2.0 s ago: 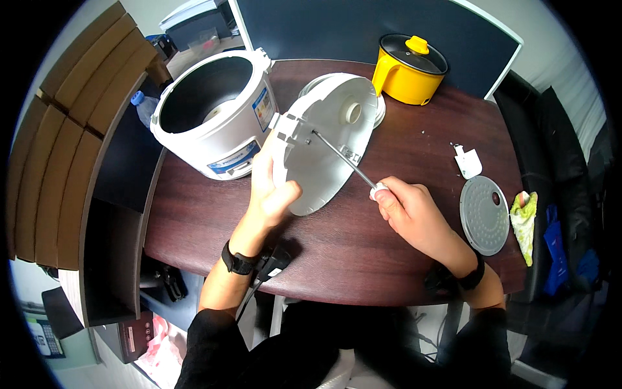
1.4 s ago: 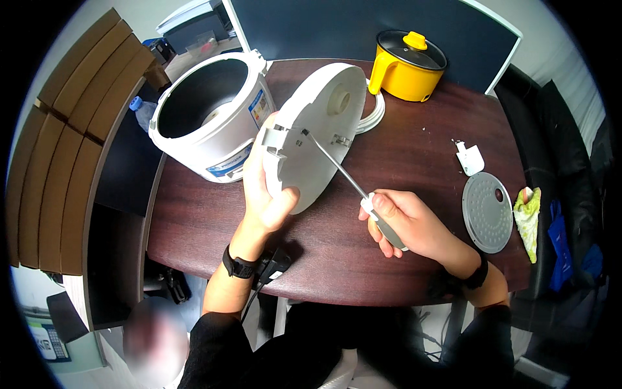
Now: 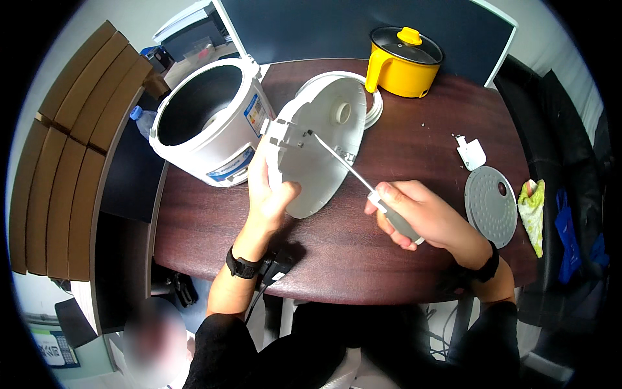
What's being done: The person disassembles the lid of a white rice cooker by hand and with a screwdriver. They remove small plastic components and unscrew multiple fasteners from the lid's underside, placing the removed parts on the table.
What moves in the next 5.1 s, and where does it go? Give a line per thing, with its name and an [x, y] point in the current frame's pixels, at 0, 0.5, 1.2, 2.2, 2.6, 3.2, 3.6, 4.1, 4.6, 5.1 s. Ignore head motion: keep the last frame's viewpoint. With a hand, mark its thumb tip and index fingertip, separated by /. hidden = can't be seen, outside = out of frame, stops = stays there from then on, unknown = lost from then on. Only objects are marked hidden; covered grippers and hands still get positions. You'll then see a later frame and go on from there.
screwdriver with gray and white handle: [371, 192] [374, 181] [362, 205] [370, 188] [374, 182] [381, 179] [368, 194] [369, 193] [364, 209] [370, 190]
left hand: [293, 188]/[289, 130] [288, 190]/[295, 136] [294, 193]/[295, 136] [292, 191]/[298, 137] [292, 193]/[300, 139] [295, 193]/[303, 136] [296, 196]/[292, 132] [295, 193]/[295, 136] [295, 191]/[287, 130] [294, 190]/[295, 136]
right hand: [380, 187]/[376, 217] [384, 197]/[396, 188] [374, 204]/[369, 233] [378, 206]/[395, 200] [385, 204]/[399, 186] [393, 203]/[407, 178] [375, 211]/[390, 215] [376, 207]/[393, 213] [379, 199]/[363, 239] [380, 207]/[398, 214]

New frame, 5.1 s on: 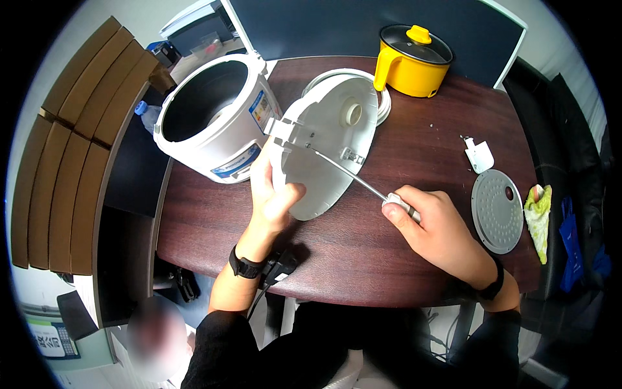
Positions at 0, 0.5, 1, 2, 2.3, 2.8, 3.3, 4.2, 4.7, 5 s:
white rice cooker lid: [325, 147] [328, 149] [325, 147] [326, 147] [328, 148] [330, 147] [327, 148] [323, 145] [339, 162] [348, 173]
screwdriver with gray and white handle: [377, 192] [373, 199] [382, 191] [374, 200] [376, 189] [372, 211] [378, 186] [365, 208] [440, 133] [441, 131]
left hand: [300, 189]/[301, 133] [299, 192]/[304, 136] [296, 186]/[302, 137] [298, 190]/[301, 136] [299, 188]/[305, 137] [301, 190]/[306, 137] [297, 188]/[305, 139] [301, 190]/[301, 135] [281, 185]/[301, 148] [281, 196]/[309, 140]
right hand: [386, 209]/[405, 216] [381, 209]/[385, 228] [390, 210]/[403, 217] [386, 200]/[381, 229] [384, 206]/[402, 212] [382, 203]/[366, 239] [386, 205]/[403, 204] [379, 199]/[364, 239] [414, 153]/[436, 155] [416, 146]/[419, 152]

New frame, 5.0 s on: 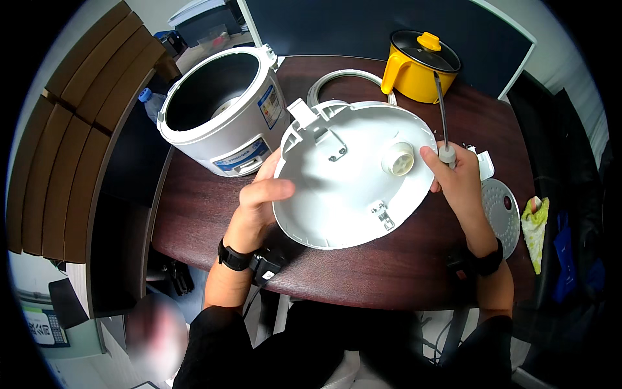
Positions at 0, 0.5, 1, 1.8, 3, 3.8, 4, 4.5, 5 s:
white rice cooker lid: [353, 173] [355, 162] [347, 156] [342, 157] [333, 150] [331, 150] [331, 155] [360, 153] [369, 126]
screwdriver with gray and white handle: [446, 138] [446, 143] [437, 139] [415, 175] [390, 187] [376, 192] [379, 197] [387, 213] [404, 178]
left hand: [286, 192]/[316, 138] [290, 215]/[325, 157] [289, 199]/[320, 139] [301, 200]/[326, 132] [302, 209]/[316, 117] [304, 161]/[308, 117] [309, 149]/[320, 113] [337, 143]/[365, 106] [353, 111]/[375, 80]
right hand: [421, 151]/[423, 157] [422, 148]/[421, 162] [430, 163]/[434, 154] [429, 200]/[433, 171] [402, 204]/[388, 202] [386, 209]/[378, 216] [386, 214]/[384, 223] [396, 220]/[373, 236] [420, 177]/[392, 200]

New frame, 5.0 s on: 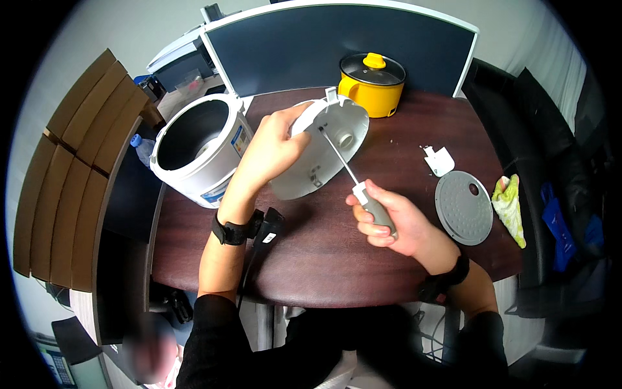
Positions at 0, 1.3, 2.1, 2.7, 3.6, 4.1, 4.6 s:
white rice cooker lid: [321, 147] [330, 145] [328, 145] [330, 146] [331, 146] [325, 139] [339, 133]
screwdriver with gray and white handle: [357, 184] [381, 173] [375, 175] [385, 163] [377, 171] [363, 174] [367, 172]
left hand: [305, 137]/[321, 108] [316, 132]/[336, 111] [315, 129]/[331, 109] [317, 132]/[330, 113] [317, 137]/[331, 110] [309, 123]/[324, 101] [325, 118]/[331, 96]
right hand: [371, 181]/[349, 204] [384, 187]/[391, 189] [378, 187]/[381, 194] [391, 179]/[406, 175] [378, 182]/[388, 193] [370, 171]/[358, 197] [371, 174]/[362, 196]

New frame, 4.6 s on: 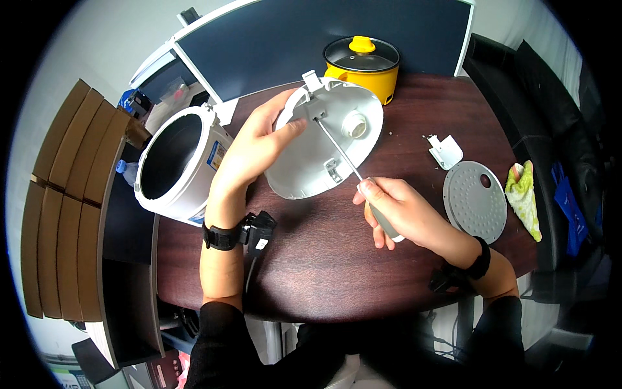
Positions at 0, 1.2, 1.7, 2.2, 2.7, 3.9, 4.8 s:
screwdriver with gray and white handle: [361, 179] [360, 183] [359, 183] [356, 190] [357, 190] [379, 164] [363, 186]
left hand: [304, 123]/[309, 93] [315, 104]/[313, 102] [316, 105]/[314, 99] [305, 134]/[316, 99] stops
right hand: [364, 182]/[358, 205] [368, 180]/[357, 208] [368, 182]/[357, 211] [362, 189]/[350, 219] [371, 182]/[350, 216] [382, 175]/[398, 187] [371, 177]/[363, 219]

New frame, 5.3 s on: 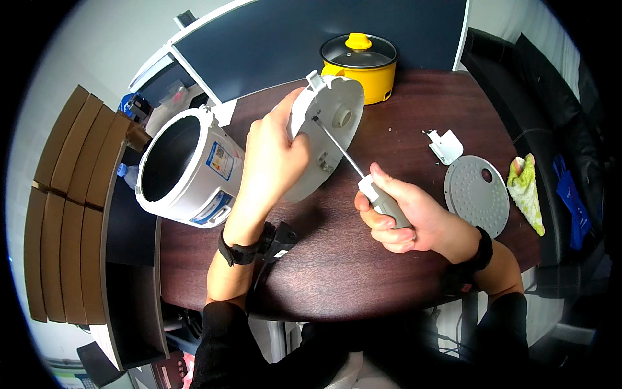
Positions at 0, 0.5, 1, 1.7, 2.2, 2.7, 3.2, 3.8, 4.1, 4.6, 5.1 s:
white rice cooker lid: [324, 134] [314, 147] [315, 152] [316, 155] [320, 156] [316, 152] [315, 153] [322, 142] [328, 124] [329, 121] [332, 115]
screwdriver with gray and white handle: [363, 176] [369, 164] [375, 160] [382, 159] [389, 156] [377, 166] [374, 176] [364, 185] stops
left hand: [297, 132]/[307, 91] [280, 132]/[300, 107] [286, 139]/[306, 109] [295, 148]/[314, 111] [297, 154]/[321, 111] [292, 144]/[312, 108] [290, 144]/[307, 112] [290, 128]/[300, 96] [301, 129]/[305, 82] [300, 130]/[300, 79] [298, 129]/[298, 77]
right hand: [376, 165]/[368, 210] [385, 183]/[396, 179] [400, 182]/[404, 163] [406, 184]/[411, 158] [410, 178]/[416, 151] [391, 175]/[405, 195] [384, 179]/[394, 207] [383, 181]/[370, 225] [378, 177]/[367, 219] [378, 176]/[360, 217] [379, 182]/[358, 224]

